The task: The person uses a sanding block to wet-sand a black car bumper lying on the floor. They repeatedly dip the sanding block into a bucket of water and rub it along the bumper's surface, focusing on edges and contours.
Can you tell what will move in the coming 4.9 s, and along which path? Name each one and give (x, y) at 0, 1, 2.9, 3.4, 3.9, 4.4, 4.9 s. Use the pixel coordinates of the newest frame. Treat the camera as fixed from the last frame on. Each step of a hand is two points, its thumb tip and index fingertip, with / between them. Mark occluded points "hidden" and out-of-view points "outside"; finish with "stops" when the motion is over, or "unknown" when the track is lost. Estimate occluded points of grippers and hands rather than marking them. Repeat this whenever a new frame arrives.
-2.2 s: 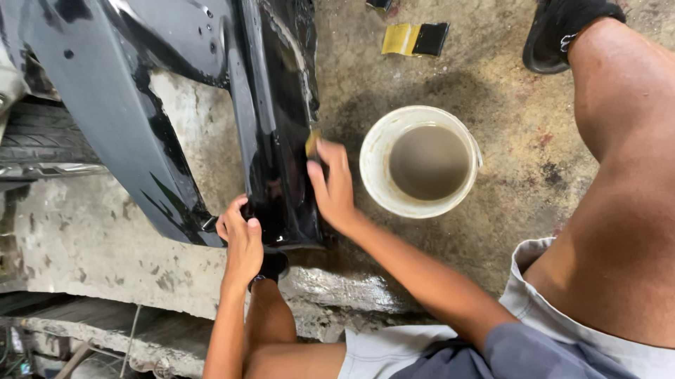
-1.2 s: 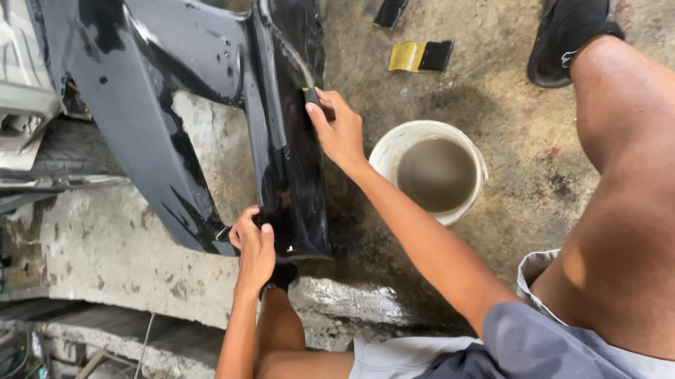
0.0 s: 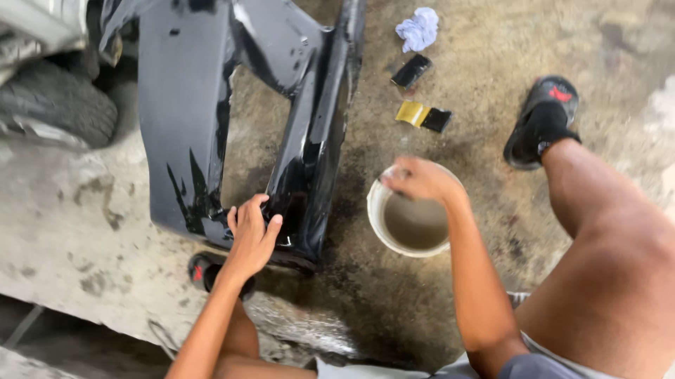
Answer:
black and yellow sanding block: (394, 179) outside (370, 7) outside outside outside outside
black car bumper: (253, 53) (233, 54) (241, 101) (236, 87) (240, 53) stops
left hand: (279, 218)/(265, 197) (294, 215)/(275, 192) (305, 234)/(275, 198) (302, 238)/(272, 199) (302, 239)/(272, 199) (301, 234)/(271, 196) (303, 240)/(273, 197)
right hand: (383, 180)/(396, 180) (354, 14)/outside (381, 23)/(379, 7) outside outside outside outside

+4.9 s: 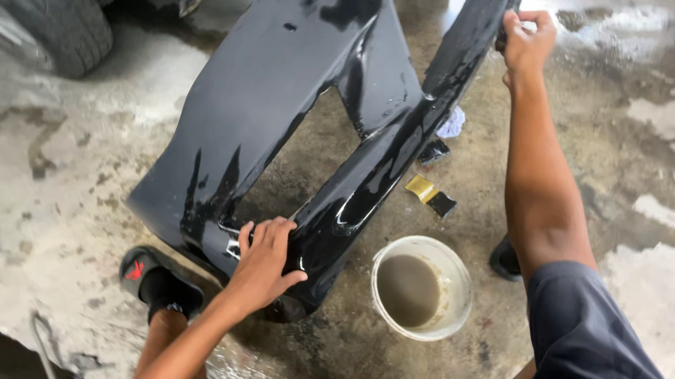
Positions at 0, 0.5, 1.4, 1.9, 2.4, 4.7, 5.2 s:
black and yellow sanding block: (504, 32) (507, 15) (448, 106) (442, 116) (440, 107) (455, 93) (441, 123)
black car bumper: (327, 72) (333, 66) (324, 75) (322, 78) (316, 77) (314, 83) (317, 82)
left hand: (304, 277)/(294, 222) (299, 275)/(290, 220) (292, 275)/(283, 220) (292, 278)/(282, 222) (286, 278)/(276, 222) (285, 285)/(277, 227) (287, 285)/(278, 227)
right hand: (507, 2)/(516, 6) outside/(506, 3) (444, 104)/(458, 101) (445, 110)/(456, 107) (439, 103)/(453, 100) (442, 101)/(463, 88) (438, 126)/(448, 119)

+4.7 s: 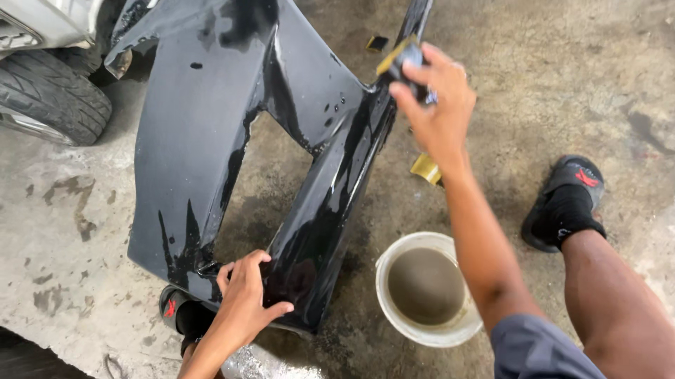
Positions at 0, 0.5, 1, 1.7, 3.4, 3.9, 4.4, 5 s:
black and yellow sanding block: (405, 65) (409, 99) (444, 33) (417, 99) hidden (448, 74) (416, 76) (380, 78)
black car bumper: (264, 97) (266, 95) (271, 87) (273, 74) (229, 164) (228, 163) (237, 163) (231, 164)
left hand: (289, 308)/(268, 253) (290, 307)/(269, 252) (293, 292)/(271, 243) (297, 278)/(276, 232) (308, 328)/(268, 264) (306, 330)/(267, 264) (315, 341)/(277, 272) (317, 334)/(278, 266)
right hand: (394, 78)/(411, 57) (406, 104)/(415, 92) (443, 11)/(441, 17) (422, 109)/(419, 43) (453, 257)/(460, 232) (435, 101)/(441, 75) unknown

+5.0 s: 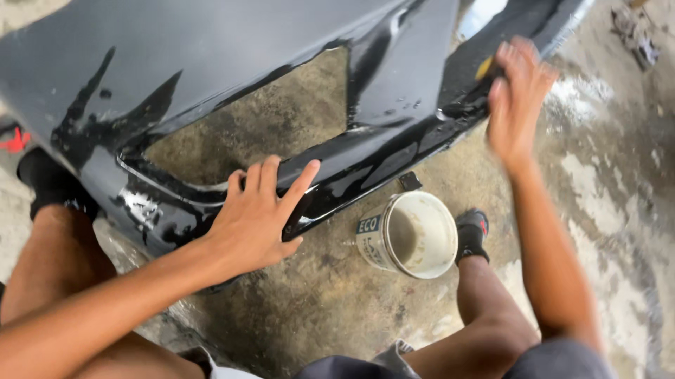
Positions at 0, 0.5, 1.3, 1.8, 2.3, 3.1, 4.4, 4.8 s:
black and yellow sanding block: (494, 72) (488, 98) (503, 106) (480, 124) (496, 119) hidden (371, 172) (449, 126)
black car bumper: (343, 32) (338, 45) (378, 76) (374, 82) (375, 87) (340, 28) (336, 21) (336, 20)
left hand: (297, 241)/(315, 160) (299, 242)/(316, 164) (303, 240)/(320, 162) (303, 238)/(321, 160) (302, 240)/(320, 162) (288, 232)/(304, 154) (284, 227)/(294, 147) (285, 229)/(297, 150)
right hand: (500, 86)/(502, 58) (493, 119)/(497, 86) (470, 115)/(477, 107) (460, 129)/(471, 118) (472, 120)/(481, 115) (426, 152)/(429, 136) (372, 188)/(374, 170) (442, 141)/(447, 130)

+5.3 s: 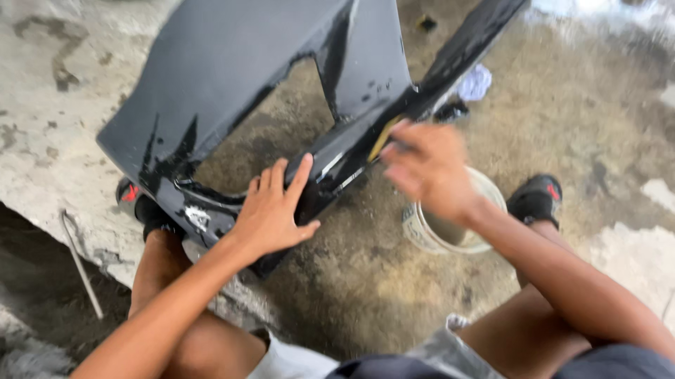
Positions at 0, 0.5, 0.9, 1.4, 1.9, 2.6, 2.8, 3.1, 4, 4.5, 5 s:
black and yellow sanding block: (390, 141) (395, 144) (441, 121) (470, 103) (408, 134) (426, 113) (479, 81) (445, 101) (450, 96) (318, 197) (450, 195)
left hand: (316, 224)/(305, 154) (312, 224)/(303, 155) (313, 225)/(304, 158) (314, 228)/(305, 158) (315, 226)/(308, 156) (316, 226)/(308, 157) (317, 225)/(309, 155) (318, 225)/(311, 156) (323, 225)/(310, 153) (292, 181)/(290, 158) (287, 188)/(298, 162)
right hand: (404, 155)/(403, 141) (406, 146)/(407, 133) (420, 130)/(439, 120) (439, 124)/(455, 112) (419, 124)/(424, 117) (430, 119)/(435, 110) (447, 103)/(456, 88) (422, 123)/(429, 114) (424, 115)/(431, 104) (318, 211)/(313, 203) (456, 183)/(452, 187)

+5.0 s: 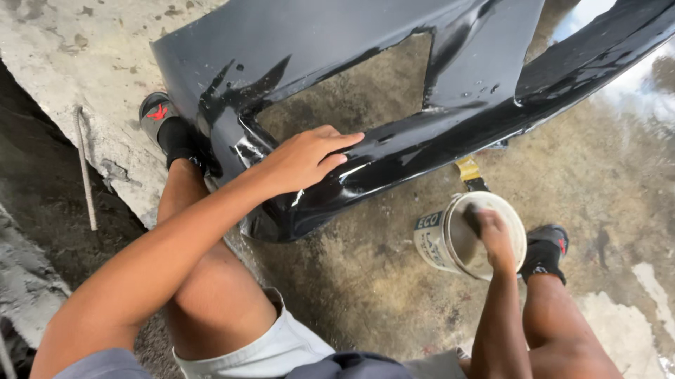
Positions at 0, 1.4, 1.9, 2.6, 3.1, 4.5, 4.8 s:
black and yellow sanding block: (472, 217) (452, 232) (539, 177) (500, 138) (479, 121) (416, 127) (426, 124)
black car bumper: (430, 21) (425, 22) (430, 28) (445, 51) (443, 61) (444, 49) (447, 50)
left hand: (344, 159)/(362, 136) (337, 157)/(356, 132) (342, 162)/(361, 138) (345, 164)/(364, 139) (342, 165)/(362, 140) (343, 162)/(345, 136) (344, 163)/(347, 137)
right hand: (484, 207)/(477, 210) (437, 242)/(442, 227) (540, 193)/(542, 179) (502, 163)/(512, 151) (482, 151)/(482, 133) (433, 147)/(425, 134) (446, 148)/(437, 132)

